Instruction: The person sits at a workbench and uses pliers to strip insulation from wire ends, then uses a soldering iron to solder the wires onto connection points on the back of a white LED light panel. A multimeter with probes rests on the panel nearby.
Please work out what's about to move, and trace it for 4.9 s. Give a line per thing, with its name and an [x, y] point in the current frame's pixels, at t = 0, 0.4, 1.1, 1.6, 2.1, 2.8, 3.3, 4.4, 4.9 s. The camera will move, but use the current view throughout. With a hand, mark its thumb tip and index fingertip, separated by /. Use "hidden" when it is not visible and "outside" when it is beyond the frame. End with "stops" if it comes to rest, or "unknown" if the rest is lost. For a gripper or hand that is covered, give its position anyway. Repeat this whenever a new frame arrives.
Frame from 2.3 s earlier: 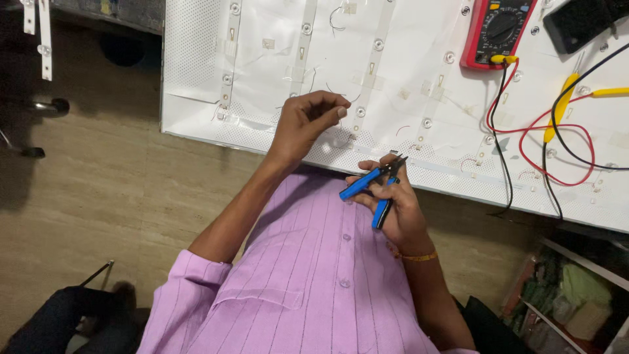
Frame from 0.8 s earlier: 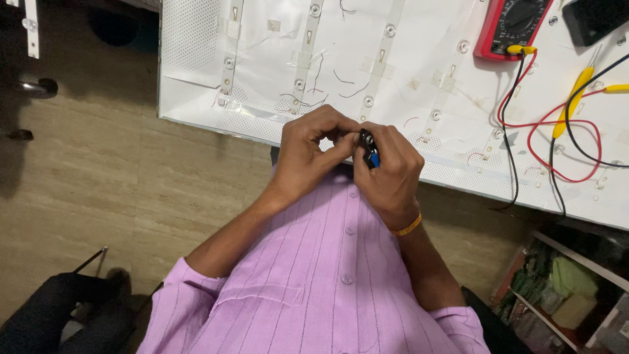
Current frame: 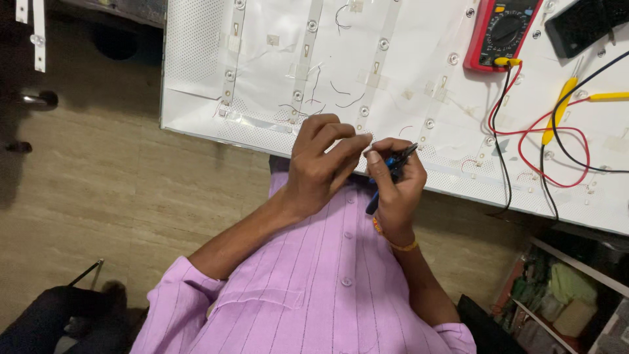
blue-handled pliers: [390, 169] [377, 167] [381, 157] [380, 185] [381, 180] [367, 172] [367, 176] [399, 195] [407, 189]
short thin wire piece: [366, 148] [350, 149] [347, 128] [345, 149] [358, 146] hidden hidden hidden [356, 33]
left hand: [356, 155]/[361, 138] [345, 130]/[354, 124] [339, 144]/[331, 112] [336, 157]/[337, 147] [349, 147]/[354, 142] [352, 154]/[357, 148] [351, 158]/[352, 153] [339, 22]/outside [316, 47]/[317, 37]
right hand: [371, 155]/[376, 149] [362, 149]/[357, 145] [354, 144]/[356, 146] [365, 166]/[358, 168] [358, 179]/[370, 158] [352, 165]/[366, 149] [350, 162]/[368, 160] [380, 180]/[398, 181] [386, 175]/[403, 176]

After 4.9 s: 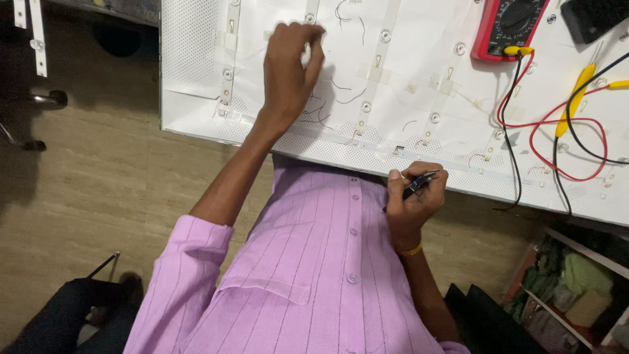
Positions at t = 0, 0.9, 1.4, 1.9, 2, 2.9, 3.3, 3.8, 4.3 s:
blue-handled pliers: [416, 185] [402, 160] [377, 165] [376, 167] [375, 168] [396, 164] [383, 169] [375, 185] [388, 189]
short thin wire piece: [351, 100] [367, 117] hidden hidden hidden [365, 146] [358, 168] [347, 182] hidden
left hand: [321, 43]/[322, 33] [360, 120]/[367, 113] [362, 139]/[364, 141] [360, 145]/[363, 147] [358, 148]/[358, 146] [360, 144]/[359, 137] [352, 171]/[344, 168] [341, 176]/[342, 178] [299, 155]/[299, 160]
right hand: [395, 171]/[412, 172] [385, 153]/[397, 138] [365, 155]/[372, 138] [364, 154]/[372, 142] [360, 155]/[373, 148] [374, 152]/[392, 146] [370, 157]/[379, 155] [359, 174]/[373, 172] [375, 180]/[389, 178]

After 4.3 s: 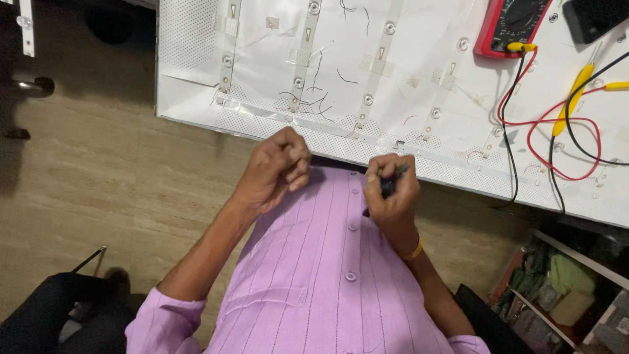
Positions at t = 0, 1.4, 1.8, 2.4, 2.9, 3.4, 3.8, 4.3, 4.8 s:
blue-handled pliers: [387, 185] [391, 164] [391, 166] [377, 170] [375, 170] [408, 205] [404, 178] [408, 186] [398, 186]
short thin wire piece: hidden [361, 156] [375, 149] [368, 151] hidden hidden hidden hidden [345, 12]
short thin wire piece: [345, 80] [345, 80] [345, 80] [345, 80] [345, 80] [345, 80] [345, 80] [345, 80] [336, 71]
left hand: [298, 148]/[298, 153] [357, 152]/[356, 152] [368, 146]/[373, 145] [364, 153]/[365, 143] [361, 159]/[362, 147] [339, 147]/[335, 146] [350, 126]/[345, 123] unknown
right hand: [374, 176]/[389, 174] [369, 155]/[378, 150] [379, 152]/[388, 143] [367, 158]/[373, 147] [367, 160]/[371, 145] [396, 173]/[412, 185] [385, 159]/[399, 167] [388, 170]/[399, 176] [380, 177]/[388, 179]

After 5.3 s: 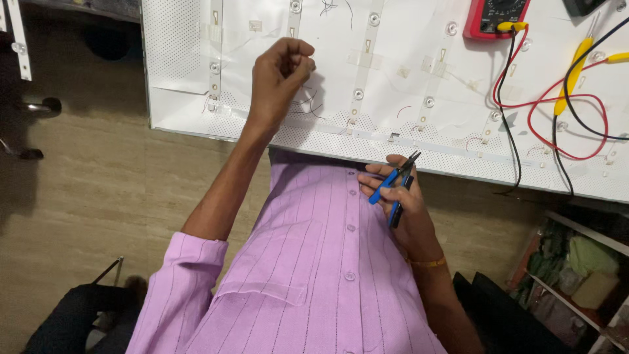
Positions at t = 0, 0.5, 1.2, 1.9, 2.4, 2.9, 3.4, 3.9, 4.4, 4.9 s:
blue-handled pliers: [396, 184] [374, 159] [371, 163] [366, 201] [388, 169] [377, 168] [360, 172] [370, 170] [367, 176] [355, 174]
short thin wire piece: [313, 59] [358, 138] [354, 143] [309, 147] [339, 137] [345, 161] [334, 166] [342, 163] [341, 155] hidden
left hand: [314, 65]/[314, 57] [351, 139]/[357, 133] [350, 147]/[358, 134] [307, 142]/[306, 143] [334, 141]/[335, 130] [339, 170]/[349, 133] [324, 170]/[324, 140] [332, 164]/[329, 144] [334, 147]/[341, 143] [338, 158]/[348, 145]
right hand: [387, 184]/[387, 160] [364, 149]/[372, 137] [360, 152]/[367, 142] [351, 174]/[364, 185] [366, 157]/[378, 157] [354, 161]/[365, 153] [337, 167]/[342, 160] [347, 162]/[353, 159] [344, 160]/[351, 158] [344, 168]/[352, 160]

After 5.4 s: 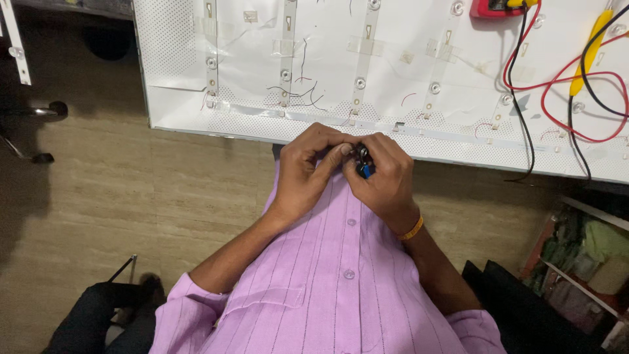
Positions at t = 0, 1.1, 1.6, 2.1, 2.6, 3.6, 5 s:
blue-handled pliers: [365, 162] [344, 170] [347, 166] [346, 167] [397, 173] outside outside
short thin wire piece: hidden hidden hidden hidden [329, 136] hidden [414, 105]
left hand: [348, 148]/[356, 138] [329, 158]/[332, 152] [332, 156]/[337, 148] [331, 157]/[326, 157] [327, 137]/[317, 142] [282, 141]/[281, 140] [411, 103]/[408, 105]
right hand: [350, 156]/[357, 146] [336, 166]/[338, 156] [335, 163]/[339, 153] [339, 169]/[342, 152] [383, 150]/[399, 159] outside [516, 108]/[506, 90]

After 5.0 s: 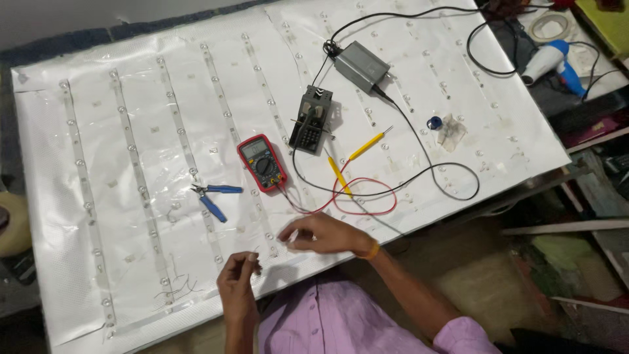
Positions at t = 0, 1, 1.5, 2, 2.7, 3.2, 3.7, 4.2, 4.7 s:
green soldering iron: [306, 114] [306, 114] [306, 114] [308, 120] [303, 204] [276, 236] [272, 235] [266, 231] [266, 240]
blue solder spool: [434, 123] [280, 234] [228, 206] [233, 206] stops
stained white cloth: [451, 133] [286, 258] [231, 247] stops
short thin wire piece: [258, 257] [221, 261] [202, 264] [211, 258] [216, 229] [221, 224] [227, 223] [229, 254] [233, 255]
left hand: [253, 257]/[256, 258] [284, 263]/[287, 264] [200, 266]/[205, 266] [209, 256]/[209, 258] [214, 225]/[213, 224] [218, 222]/[222, 225] [223, 227]/[227, 230] [224, 255]/[229, 258] [228, 259]/[232, 261]
right hand: [294, 233]/[285, 226] [284, 240]/[282, 224] [220, 211]/[224, 195] [275, 128]/[308, 109] [280, 205]/[285, 190] [256, 238]/[257, 223] [257, 238]/[254, 229] [238, 255]/[245, 235] [241, 259]/[246, 242]

